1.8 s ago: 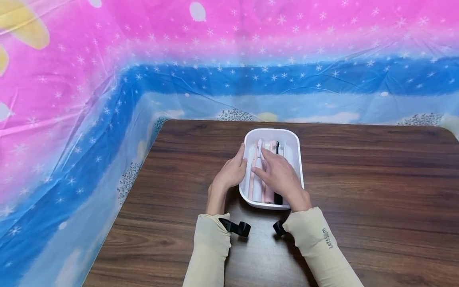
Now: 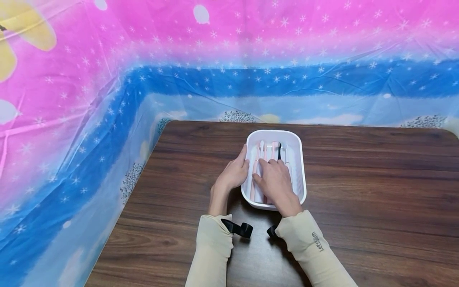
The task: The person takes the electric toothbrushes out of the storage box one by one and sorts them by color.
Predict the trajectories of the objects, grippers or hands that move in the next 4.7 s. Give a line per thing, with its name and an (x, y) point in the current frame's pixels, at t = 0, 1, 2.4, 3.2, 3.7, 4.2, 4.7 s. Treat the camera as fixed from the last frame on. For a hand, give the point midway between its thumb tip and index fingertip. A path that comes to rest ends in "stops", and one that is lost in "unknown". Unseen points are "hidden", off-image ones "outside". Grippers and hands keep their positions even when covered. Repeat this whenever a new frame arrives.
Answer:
white electric toothbrush: (260, 177) (261, 171) (269, 161) (276, 155) (283, 150) (291, 146) (297, 143)
right hand: (251, 166) (253, 160) (262, 148) (269, 142) (276, 140) (285, 137) (292, 135)

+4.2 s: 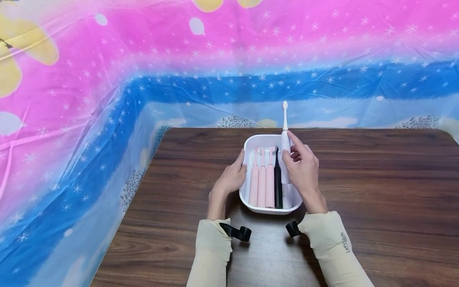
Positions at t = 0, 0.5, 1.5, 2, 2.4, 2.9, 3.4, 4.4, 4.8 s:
white electric toothbrush: (286, 149) (292, 146) (316, 138) (321, 138) (327, 138) (330, 141) stops
right hand: (280, 141) (287, 139) (311, 134) (316, 134) (323, 136) (323, 140) stops

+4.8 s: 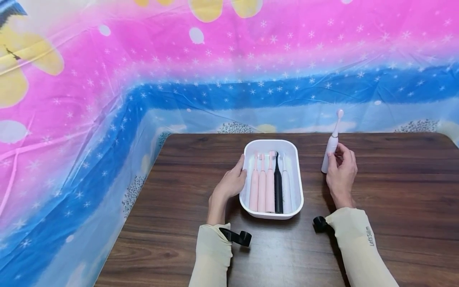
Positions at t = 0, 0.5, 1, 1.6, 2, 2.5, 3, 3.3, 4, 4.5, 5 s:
right hand: (323, 147) (321, 149) (323, 151) (324, 153) (325, 154) (325, 154) (328, 149) (335, 144) (336, 131) (309, 130) (288, 140)

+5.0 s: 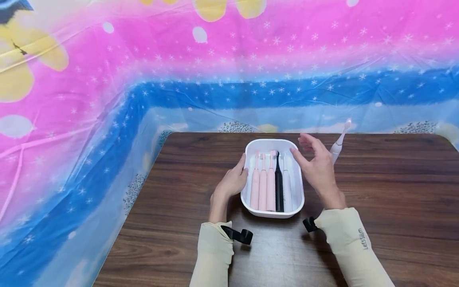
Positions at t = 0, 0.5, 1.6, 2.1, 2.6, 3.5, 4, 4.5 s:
right hand: (289, 142) (276, 152) (269, 164) (266, 170) (266, 169) (264, 170) (262, 173) (260, 171)

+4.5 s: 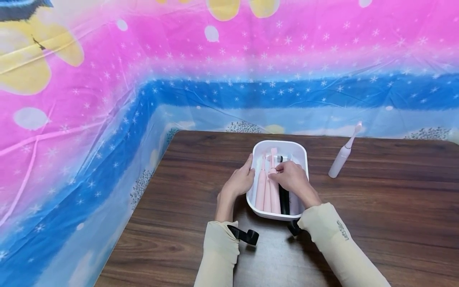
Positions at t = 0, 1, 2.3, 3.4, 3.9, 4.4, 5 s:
pink electric toothbrush: (274, 184) (275, 182) (278, 172) (301, 148) (322, 139) (341, 136) (347, 136)
right hand: (267, 171) (268, 168) (272, 159) (295, 136) (316, 128) (334, 127) (341, 127)

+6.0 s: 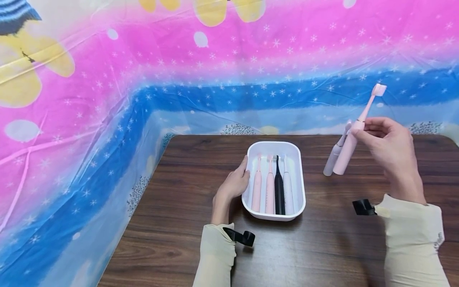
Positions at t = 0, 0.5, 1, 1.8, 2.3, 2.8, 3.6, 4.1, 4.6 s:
pink electric toothbrush: (354, 134) (361, 139) (358, 144) (352, 148) (352, 149) (350, 151) stops
right hand: (347, 127) (354, 131) (350, 137) (344, 141) (345, 142) (343, 144) stops

